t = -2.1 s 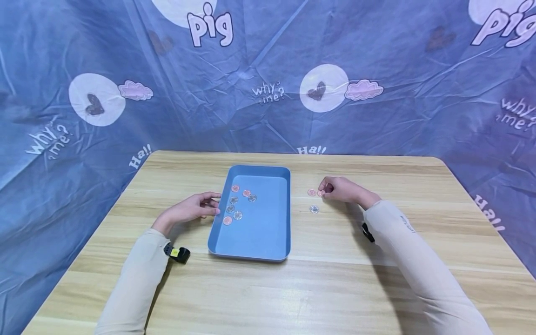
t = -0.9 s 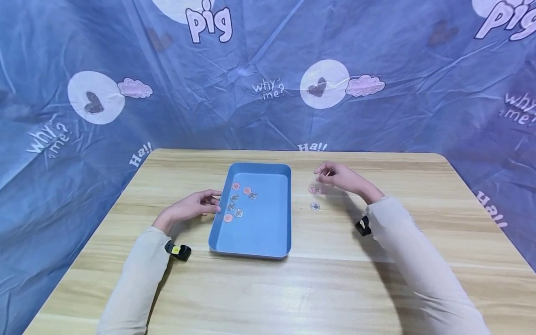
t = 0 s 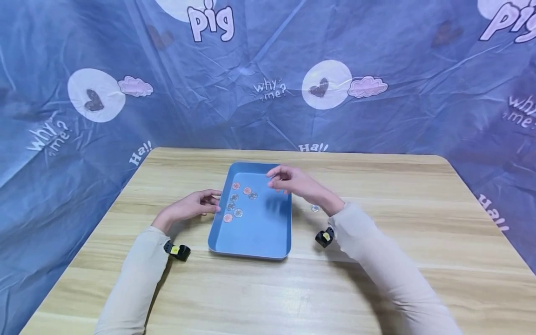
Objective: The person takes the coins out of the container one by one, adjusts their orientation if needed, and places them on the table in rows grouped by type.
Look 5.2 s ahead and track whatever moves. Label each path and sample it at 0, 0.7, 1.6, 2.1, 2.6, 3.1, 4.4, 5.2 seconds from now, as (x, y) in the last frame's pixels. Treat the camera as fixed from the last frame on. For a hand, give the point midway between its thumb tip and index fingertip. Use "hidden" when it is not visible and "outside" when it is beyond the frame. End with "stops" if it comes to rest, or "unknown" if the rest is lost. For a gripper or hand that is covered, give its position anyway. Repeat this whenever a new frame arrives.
right hand: (273, 181) (248, 202) (243, 214) (243, 215) (243, 217) (243, 217) (242, 219) (252, 206)

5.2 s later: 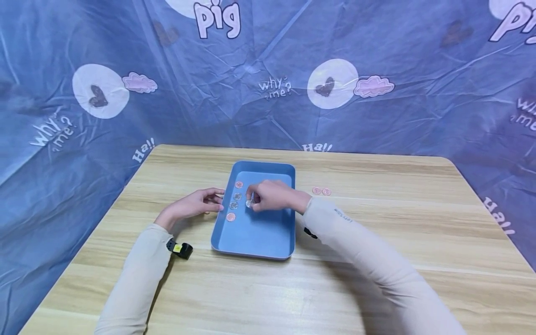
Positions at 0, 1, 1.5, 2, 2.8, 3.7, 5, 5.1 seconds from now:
silver coin: (249, 204) (283, 193) (310, 196) (322, 203) (328, 208) stops
right hand: (256, 205) (291, 194) (318, 198) (332, 206) (337, 212) (336, 210) (301, 183) (294, 183)

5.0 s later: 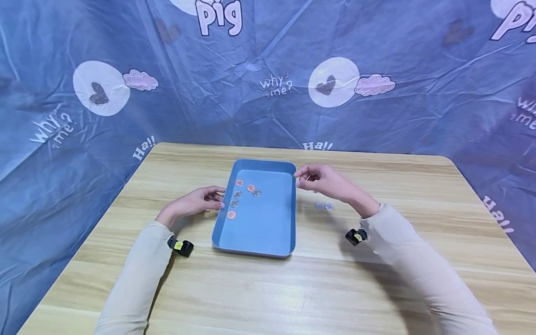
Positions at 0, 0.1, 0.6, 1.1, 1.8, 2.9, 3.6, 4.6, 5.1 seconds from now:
silver coin: (256, 194) (256, 194) (256, 194) (256, 194) (256, 194) (255, 194) (255, 195) (265, 186) (278, 191)
right hand: (302, 182) (295, 181) (273, 184) (263, 192) (263, 194) (261, 196) (262, 196) (270, 188) (284, 193)

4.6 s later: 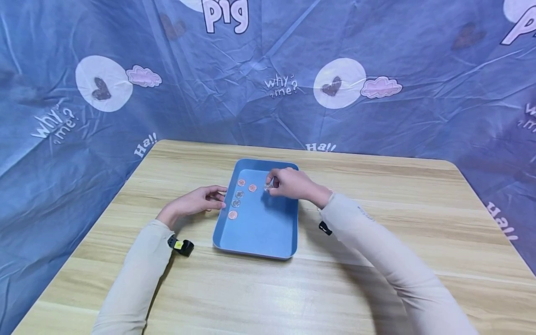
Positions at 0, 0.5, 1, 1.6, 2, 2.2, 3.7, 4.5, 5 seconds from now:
silver coin: (268, 187) (281, 193) (304, 193) (329, 199) (337, 206) (340, 207) stops
right hand: (273, 189) (287, 195) (313, 195) (338, 201) (346, 209) (348, 211) (351, 212) (350, 183) (323, 166)

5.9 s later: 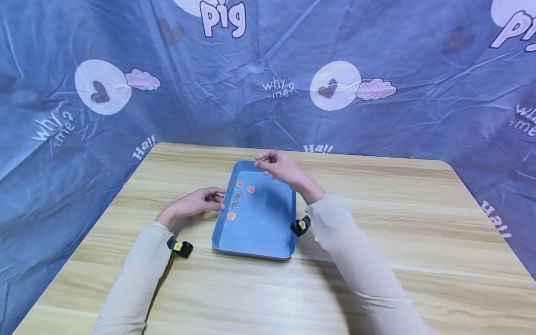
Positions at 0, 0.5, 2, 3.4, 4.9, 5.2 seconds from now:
copper coin: (250, 189) (250, 189) (251, 188) (250, 187) (292, 171) (308, 173)
right hand: (259, 162) (251, 177) (254, 189) (253, 187) (297, 173) (314, 175)

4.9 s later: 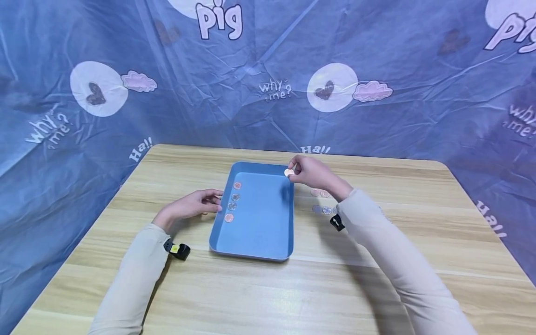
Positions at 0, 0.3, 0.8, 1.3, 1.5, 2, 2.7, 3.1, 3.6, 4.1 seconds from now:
copper coin: (289, 173) (305, 175) (330, 185) (334, 192) stops
right hand: (295, 174) (311, 177) (334, 188) (341, 194) (341, 195) (339, 196) (342, 195) (349, 182) (339, 164) (308, 155)

